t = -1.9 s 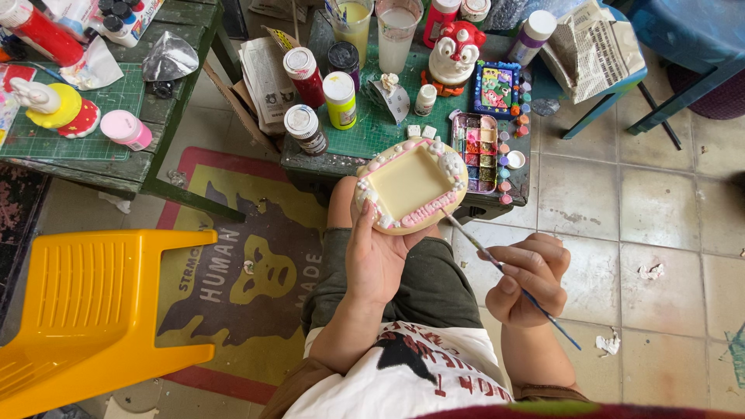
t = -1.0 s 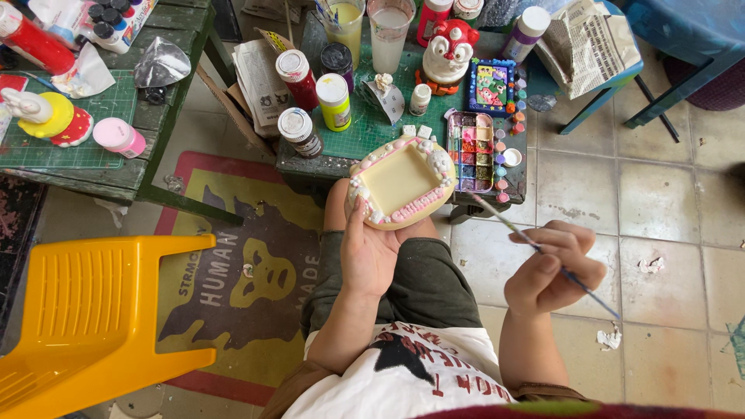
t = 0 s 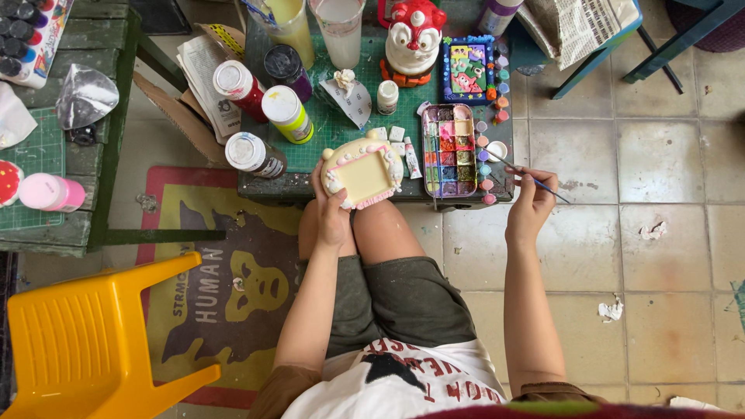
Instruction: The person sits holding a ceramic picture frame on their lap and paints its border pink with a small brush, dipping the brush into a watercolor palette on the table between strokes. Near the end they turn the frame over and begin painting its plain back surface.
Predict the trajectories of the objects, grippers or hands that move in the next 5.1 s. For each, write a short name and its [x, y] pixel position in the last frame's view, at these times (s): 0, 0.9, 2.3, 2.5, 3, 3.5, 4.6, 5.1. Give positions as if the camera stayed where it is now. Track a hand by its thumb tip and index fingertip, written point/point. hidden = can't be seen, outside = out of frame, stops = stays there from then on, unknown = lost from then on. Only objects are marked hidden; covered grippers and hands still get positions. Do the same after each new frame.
cream ceramic picture frame with pink trim: [362, 175] [359, 184] [353, 188] [353, 189] [356, 192] [357, 191] [367, 175] [375, 204]
thin blue paintbrush: [526, 176] [487, 147] [502, 138] [492, 133] [471, 127] [473, 130] [520, 179] [546, 324]
left hand: [345, 180]/[323, 141] [343, 186]/[323, 156] [334, 191]/[313, 159] [336, 192]/[316, 162] [337, 195]/[319, 166] [340, 193]/[321, 165] [342, 194]/[323, 160] [338, 242]/[310, 185]
right hand: [527, 159]/[529, 156] [476, 135]/[476, 130] [494, 121]/[493, 120] [478, 118]/[477, 117] [456, 118]/[459, 113] [456, 121]/[459, 116] [535, 177]/[530, 176] [557, 330]/[564, 321]

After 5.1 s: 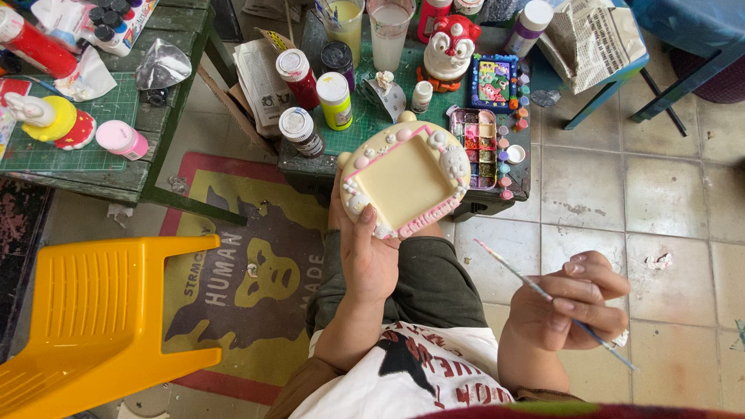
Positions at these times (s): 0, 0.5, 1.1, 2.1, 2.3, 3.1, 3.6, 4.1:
thin blue paintbrush: [555, 304] [523, 328] [502, 323] [496, 321] [510, 312] [511, 309] [508, 308] [516, 311]
left hand: [368, 209]/[345, 161] [380, 231]/[343, 175] [378, 231]/[340, 179] [376, 231]/[338, 178] [377, 231]/[338, 178] [376, 231]/[338, 179] [374, 230]/[337, 177] [367, 220]/[341, 170]
right hand: [566, 308]/[573, 303] [530, 334]/[536, 326] [502, 323]/[507, 320] [500, 315]/[504, 316] [508, 311]/[507, 308] [506, 307]/[512, 305] [506, 304]/[507, 302] [512, 305]/[513, 302]

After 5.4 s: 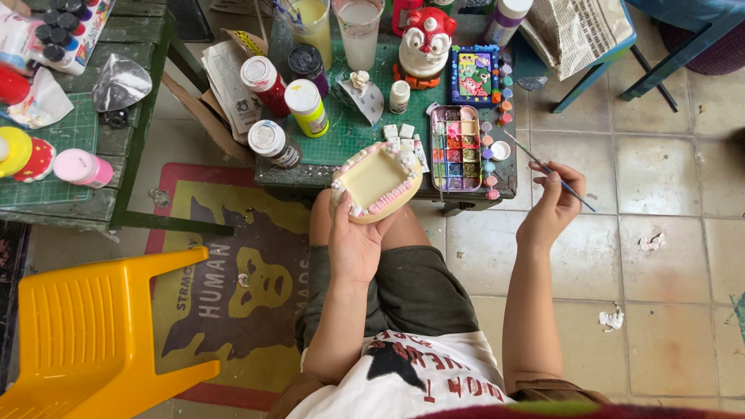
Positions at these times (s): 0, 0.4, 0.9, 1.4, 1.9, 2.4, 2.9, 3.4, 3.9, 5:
cream ceramic picture frame with pink trim: [376, 180] [357, 183] [357, 186] [358, 183] [386, 184] [396, 191] stops
thin blue paintbrush: [548, 170] [509, 154] [485, 146] [510, 146] [542, 253] [496, 296] [496, 292] [509, 296] [517, 290] [491, 306]
left hand: [343, 196]/[356, 174] [330, 195]/[330, 174] [332, 195]/[334, 175] [329, 196]/[337, 175] [343, 204]/[367, 175] [349, 218]/[376, 184] [350, 218]/[373, 183] [351, 220]/[373, 185] [348, 220]/[363, 181] [350, 221]/[372, 185]
right hand: [555, 167]/[554, 161] [505, 145]/[507, 143] [473, 139]/[476, 136] [512, 133]/[510, 135] [555, 252]/[557, 249] [495, 290]/[498, 292] [493, 285]/[499, 287] [501, 283]/[506, 286] [508, 287]/[519, 277] [481, 285]/[488, 291]

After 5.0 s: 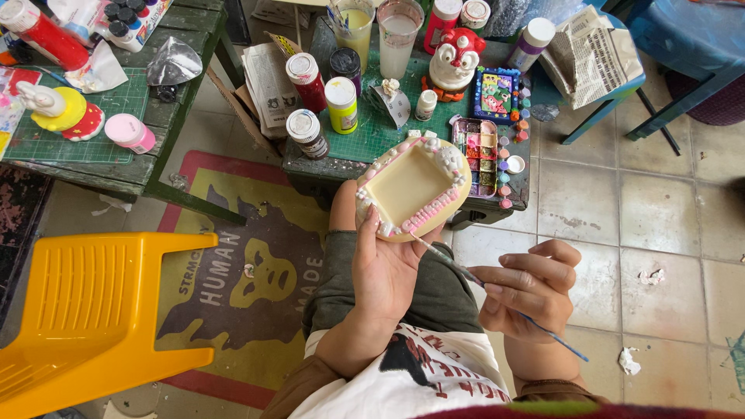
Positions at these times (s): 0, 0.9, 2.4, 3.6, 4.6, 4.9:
thin blue paintbrush: [499, 298] [507, 292] [539, 290] [516, 293] [515, 299] [516, 304]
left hand: [370, 210]/[393, 181] [369, 211]/[391, 180] [367, 214]/[380, 180] stops
right hand: [491, 278]/[498, 283] [500, 271]/[503, 280] [520, 263]/[523, 269] [498, 273]/[507, 276] [503, 282]/[513, 286] [505, 284]/[513, 290]

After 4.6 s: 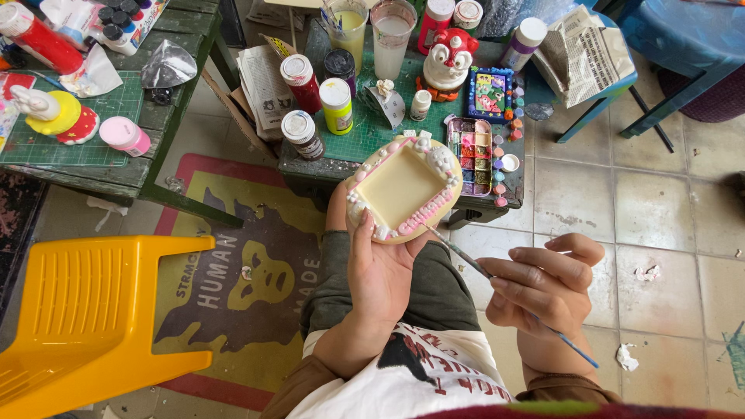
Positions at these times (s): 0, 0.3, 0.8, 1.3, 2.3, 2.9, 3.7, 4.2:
thin blue paintbrush: [511, 296] [512, 301] [512, 289] [493, 307] [523, 282] [520, 283] [530, 286] [529, 271]
right hand: [499, 279]/[508, 282] [500, 281]/[509, 287] [492, 273]/[503, 278] [483, 282]/[492, 292] [510, 265]/[517, 273] [508, 262]/[514, 270] [512, 268]/[520, 274] [515, 255]/[523, 261]

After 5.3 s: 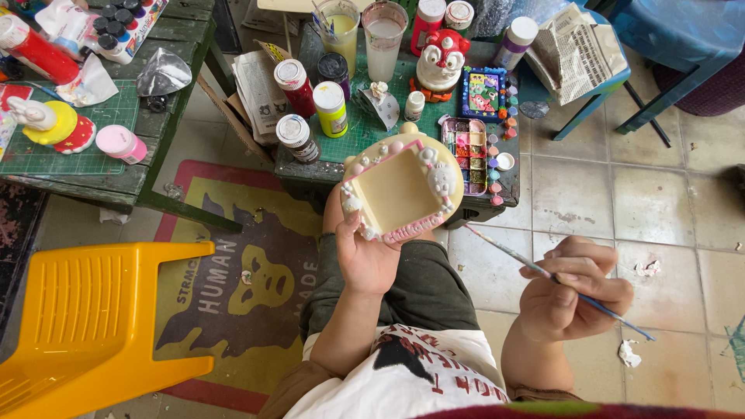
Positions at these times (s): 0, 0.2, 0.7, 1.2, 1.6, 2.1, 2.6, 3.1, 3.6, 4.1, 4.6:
cream ceramic picture frame with pink trim: [400, 189] [402, 191] [400, 193] [402, 196] [408, 199] stops
thin blue paintbrush: [559, 282] [540, 286] [537, 292] [561, 291] [553, 279] [536, 290] [511, 306] stops
left hand: [353, 210]/[367, 161] [355, 214]/[363, 159] [356, 221]/[350, 161] [380, 243]/[338, 189] [387, 247]/[346, 197] [379, 236]/[342, 181] [380, 243]/[342, 189] [382, 245]/[344, 192] stops
right hand: [567, 290]/[576, 277] [544, 288]/[551, 277] [535, 288]/[541, 281] [565, 293]/[575, 284] [555, 283]/[564, 277] [540, 297]/[547, 289] [507, 302]/[513, 300] [510, 296]/[515, 298] stops

